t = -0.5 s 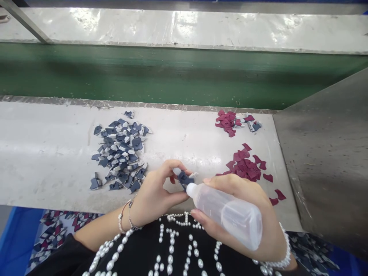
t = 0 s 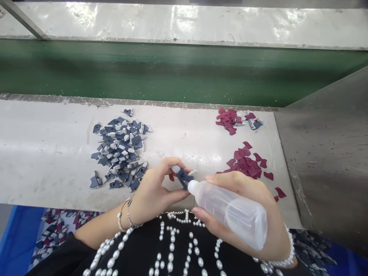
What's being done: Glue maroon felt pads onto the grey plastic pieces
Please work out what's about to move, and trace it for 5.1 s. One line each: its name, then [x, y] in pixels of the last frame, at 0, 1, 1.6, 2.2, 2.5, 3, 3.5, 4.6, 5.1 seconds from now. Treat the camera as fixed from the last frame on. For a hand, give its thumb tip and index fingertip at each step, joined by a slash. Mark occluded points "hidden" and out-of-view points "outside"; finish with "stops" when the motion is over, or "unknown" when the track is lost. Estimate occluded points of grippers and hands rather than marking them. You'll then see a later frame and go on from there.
clear plastic glue bottle: [229, 212] [229, 218] [231, 218] [239, 215] [279, 231] [218, 204] [241, 216] [224, 203] [245, 191]
grey and navy plastic piece: [184, 177] [182, 177] [181, 176] [181, 178] [179, 184] [167, 195] [177, 187] [179, 181] [174, 180]
left hand: [187, 189]/[186, 170] [187, 186]/[184, 169] [187, 184]/[183, 168] [189, 188]/[182, 170] [188, 196]/[178, 174] [176, 206]/[167, 187] [184, 202]/[180, 176] [186, 196]/[180, 175] [183, 194]/[173, 174]
right hand: [198, 201]/[207, 193] [196, 211]/[211, 205] [199, 211]/[216, 207] [204, 206]/[217, 199] [226, 210]/[238, 193] [210, 204]/[211, 185] [213, 219]/[219, 197] [196, 203]/[218, 199] [216, 192]/[223, 173]

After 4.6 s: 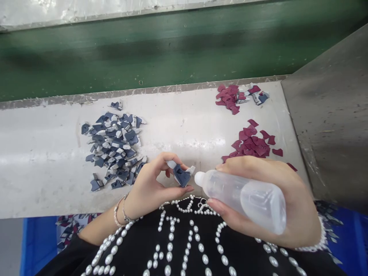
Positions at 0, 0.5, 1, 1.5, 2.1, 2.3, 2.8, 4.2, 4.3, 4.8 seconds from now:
clear plastic glue bottle: [241, 199] [270, 181] [191, 136] [190, 130] stops
grey and navy plastic piece: [182, 174] [176, 174] [176, 166] [177, 162] [184, 161] [186, 160] [189, 160] [191, 171] stops
maroon felt pad: hidden hidden hidden hidden [240, 135] [237, 135] [201, 171] [194, 177] [194, 177] [194, 180]
left hand: [192, 189]/[183, 167] [189, 187]/[174, 167] [182, 173]/[176, 162] [182, 167]/[176, 160] [188, 168]/[181, 161] [190, 168]/[184, 161] [193, 167]/[185, 160] [200, 185]/[192, 174] [199, 188]/[192, 176] [197, 187]/[194, 181]
right hand: [205, 199]/[231, 192] [228, 184]/[235, 160] [186, 144]/[187, 130] [183, 137]/[183, 126] [239, 136]/[244, 137] [235, 136]/[239, 137] [205, 167]/[202, 161] [199, 168]/[195, 171] [199, 170]/[195, 174] [199, 174]/[196, 178]

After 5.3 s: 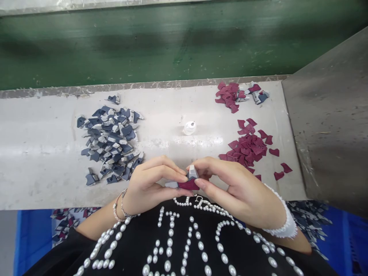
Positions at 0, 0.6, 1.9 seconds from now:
grey and navy plastic piece: [187, 178] [189, 179] [183, 172]
left hand: [193, 193]/[187, 182] [193, 194]/[189, 183] [189, 177]/[178, 174]
right hand: [197, 181]/[191, 180] [197, 183]/[192, 182] [197, 179]/[176, 167]

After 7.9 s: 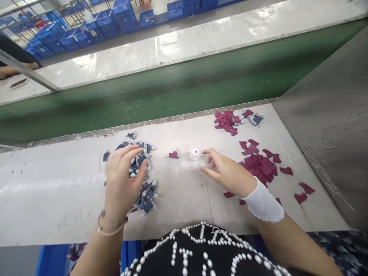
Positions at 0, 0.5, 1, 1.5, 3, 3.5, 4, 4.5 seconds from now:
clear plastic glue bottle: [195, 155] [194, 154] [212, 163] [232, 185] [234, 171] [234, 173] [228, 186] [232, 193]
grey and navy plastic piece: hidden hidden [140, 165] [176, 174] [192, 184] [192, 184] [192, 184] [189, 187]
right hand: [202, 166]/[202, 156] [189, 158]/[189, 149] [210, 170]/[207, 155] [235, 207]/[218, 178] [223, 180]/[218, 167] [225, 183]/[219, 169] [216, 196]/[219, 184] [220, 205]/[215, 186]

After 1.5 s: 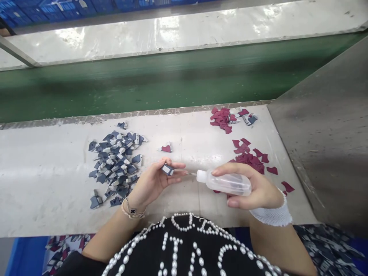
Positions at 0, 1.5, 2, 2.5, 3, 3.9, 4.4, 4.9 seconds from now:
clear plastic glue bottle: [225, 182] [227, 169] [228, 171] [220, 182] [223, 190] [217, 197] stops
grey and navy plastic piece: [168, 169] [183, 179] [183, 179] [183, 179] [180, 182] stops
right hand: [226, 205]/[212, 175] [216, 177]/[211, 163] [217, 180]/[212, 166] [207, 192]/[211, 180] [211, 201]/[207, 183] [194, 204]/[208, 195] [193, 202]/[199, 191] [193, 199]/[197, 188]

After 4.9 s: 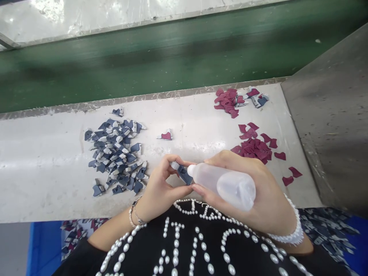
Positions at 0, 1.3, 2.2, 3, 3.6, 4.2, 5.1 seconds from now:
clear plastic glue bottle: [223, 185] [231, 202] [232, 204] [238, 197] [245, 201] [236, 195] [193, 146]
grey and navy plastic piece: [183, 172] [184, 173] [184, 174] [183, 174] [184, 176] [185, 178] [174, 169]
left hand: [194, 187]/[184, 166] [191, 184]/[182, 166] [190, 186]/[183, 167] [193, 185]/[182, 166] [195, 190]/[184, 169] [198, 195]/[187, 170] [181, 176]/[172, 166]
right hand: [196, 189]/[200, 178] [201, 205]/[211, 193] [203, 206]/[211, 194] [206, 199]/[220, 195] [210, 202]/[227, 194] [207, 203]/[218, 191] [191, 151]/[186, 140]

